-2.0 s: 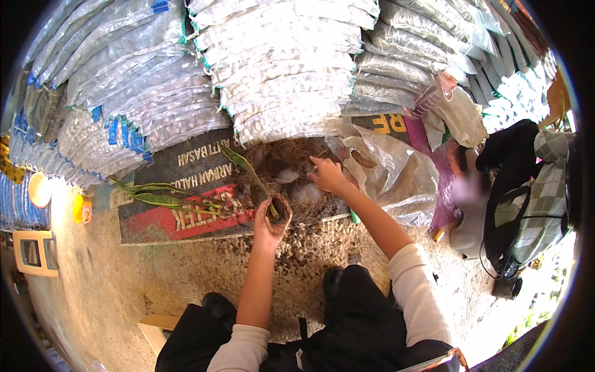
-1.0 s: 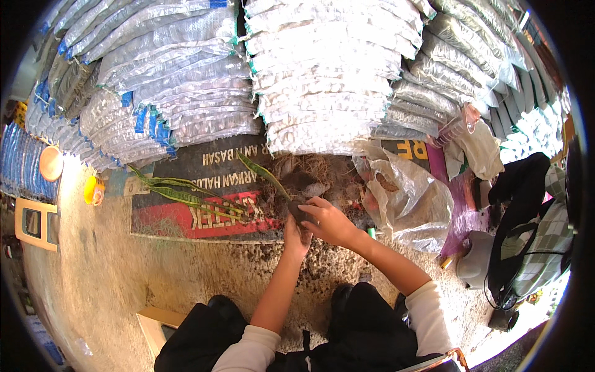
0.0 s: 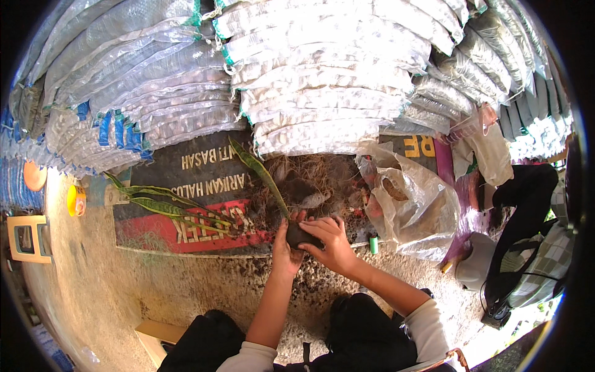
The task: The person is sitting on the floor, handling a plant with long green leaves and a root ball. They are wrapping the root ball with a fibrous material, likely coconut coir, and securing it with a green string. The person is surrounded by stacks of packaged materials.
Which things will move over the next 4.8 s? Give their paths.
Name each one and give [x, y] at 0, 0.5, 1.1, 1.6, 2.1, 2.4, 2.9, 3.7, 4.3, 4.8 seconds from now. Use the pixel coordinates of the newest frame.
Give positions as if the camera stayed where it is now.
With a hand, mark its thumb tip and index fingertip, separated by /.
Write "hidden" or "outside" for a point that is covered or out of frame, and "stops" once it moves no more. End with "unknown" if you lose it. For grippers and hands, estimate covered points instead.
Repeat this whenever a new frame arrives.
snake plant with root ball: [296, 230] [293, 239] [279, 230] [281, 245] [284, 250] [288, 244] [280, 243] [278, 257] [300, 240] [322, 222]
left hand: [282, 219]/[298, 214] [278, 227]/[291, 223] [268, 215]/[285, 201] [263, 240]/[281, 225] [258, 234]/[271, 221] [260, 234]/[289, 220] [259, 223]/[271, 218] [262, 228]/[276, 225] [271, 213]/[307, 209] [313, 220]/[311, 215]
right hand: [303, 247]/[304, 225] [301, 258]/[301, 232] [268, 298]/[255, 267] [272, 316]/[262, 289] [291, 270]/[293, 236] [305, 259]/[303, 234] [294, 266]/[306, 236] [292, 284]/[270, 263] [309, 264]/[314, 236] [331, 226]/[328, 214]

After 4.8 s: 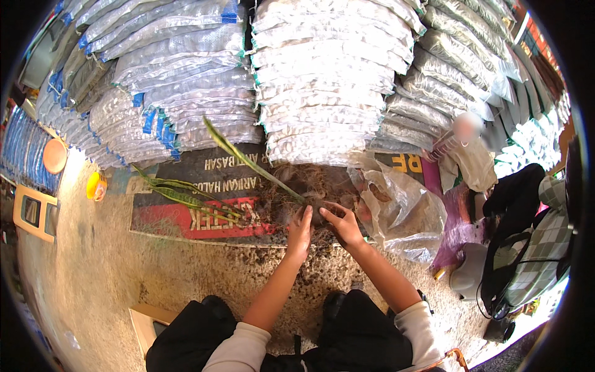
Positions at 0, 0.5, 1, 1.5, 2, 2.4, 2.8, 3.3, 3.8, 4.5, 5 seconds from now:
snake plant with root ball: [316, 210] [306, 218] [299, 223] [304, 222] [300, 225] [298, 229] [294, 231] [299, 221] [292, 224] [285, 229] [280, 239]
left hand: [308, 205]/[308, 208] [301, 206]/[308, 201] [290, 208]/[298, 204] [288, 208]/[296, 206] [286, 210]/[295, 209] [288, 212]/[300, 209] [283, 216]/[297, 216] [273, 215]/[287, 216] [275, 214]/[288, 209] unknown
right hand: [322, 211]/[321, 205] [315, 218]/[314, 215] [305, 244]/[302, 214] [302, 242]/[311, 201] [298, 245]/[300, 209] [297, 248]/[297, 214] [297, 246]/[296, 218] [305, 228]/[309, 212] [295, 238]/[302, 212] [280, 247]/[276, 221] [332, 203]/[332, 192]

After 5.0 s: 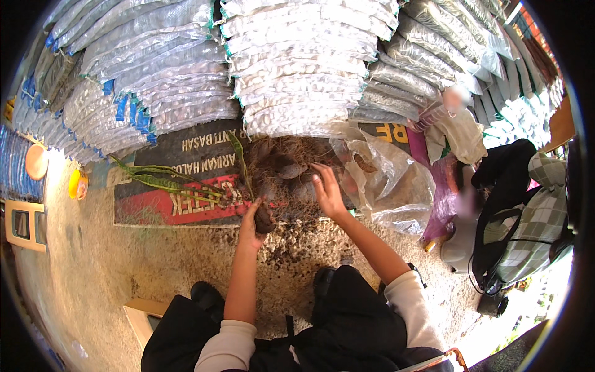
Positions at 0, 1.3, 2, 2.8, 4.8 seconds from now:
snake plant with root ball: [263, 217] [258, 216] [260, 216] [269, 210] [281, 201]
piece of brown coconut coir: hidden [310, 167] [310, 166] [299, 177] [290, 199]
right hand: [315, 176]/[314, 165] [323, 170]/[333, 161] [306, 169]/[317, 152] [299, 154]/[299, 155] [280, 217]/[286, 191]

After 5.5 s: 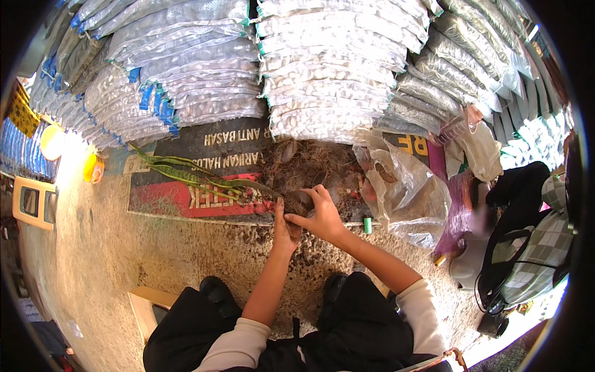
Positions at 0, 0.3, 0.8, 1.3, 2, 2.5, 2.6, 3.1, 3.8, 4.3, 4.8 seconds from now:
snake plant with root ball: [297, 205] [299, 210] [322, 205] [327, 161] [295, 163] [282, 159] [286, 160] [279, 160] [277, 154] [275, 163] [258, 166]
piece of brown coconut coir: [300, 203] [303, 209] [346, 205] hidden hidden hidden hidden hidden hidden hidden hidden
left hand: [278, 199]/[291, 201] [283, 202]/[282, 198] [326, 202]/[322, 166] [326, 145]/[329, 121] [289, 156]/[292, 149] [278, 136]/[283, 134] [272, 131]/[281, 132] [259, 133]/[271, 134] [245, 133]/[266, 123] [262, 137]/[271, 129] [238, 132]/[251, 131]
right hand: [291, 217]/[305, 188] [298, 224]/[304, 197] [353, 169]/[335, 153] [335, 107]/[325, 93] [289, 123]/[291, 114] [301, 153]/[310, 128] [303, 153]/[312, 126] [285, 158]/[303, 128] [274, 162]/[295, 134] [268, 176]/[289, 142] [258, 202]/[276, 138]

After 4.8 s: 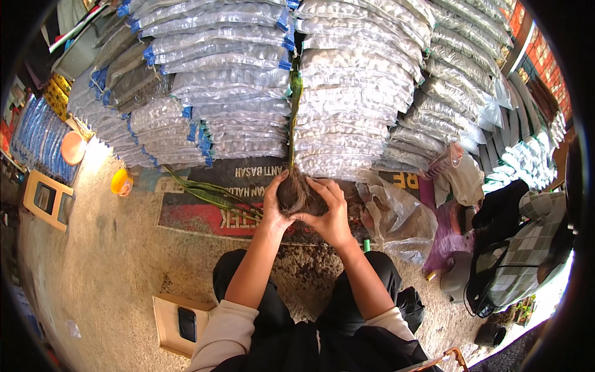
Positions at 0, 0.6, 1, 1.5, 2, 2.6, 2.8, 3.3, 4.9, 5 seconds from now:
snake plant with root ball: [297, 194] [303, 188] [306, 189] [298, 192] [289, 191] [283, 191] [293, 191] [303, 193] stops
left hand: [283, 172]/[291, 172] [282, 178]/[303, 170] [278, 175]/[301, 173] [287, 180]/[298, 175] [278, 175]/[292, 168] [271, 174]/[280, 170] [273, 173]/[288, 171] [286, 181]/[300, 175] [292, 180]/[300, 178] [292, 180]/[299, 179]
right hand: [296, 216]/[310, 178] [295, 204]/[314, 169] [302, 194]/[312, 172] [288, 205]/[308, 171] [288, 202]/[297, 174] [284, 213]/[298, 186] [286, 208]/[303, 175] [303, 190]/[310, 175] [305, 212]/[313, 181] [302, 214]/[312, 181]

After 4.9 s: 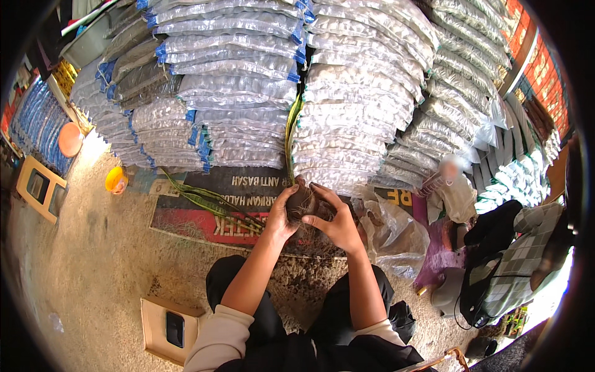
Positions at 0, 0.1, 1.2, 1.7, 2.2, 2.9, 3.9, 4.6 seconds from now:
left hand: [292, 186]/[299, 185] [292, 186]/[299, 185] [285, 181]/[292, 181] [283, 180]/[292, 177] [277, 177]/[289, 173] [278, 181]/[290, 174] [295, 186]/[298, 177] [293, 184]/[297, 180]
right hand: [304, 218]/[313, 188] [301, 219]/[312, 188] [294, 219]/[299, 187] [292, 207]/[307, 174] [294, 203]/[302, 184] [293, 208]/[303, 185] [303, 199]/[308, 184] [328, 192]/[332, 180]

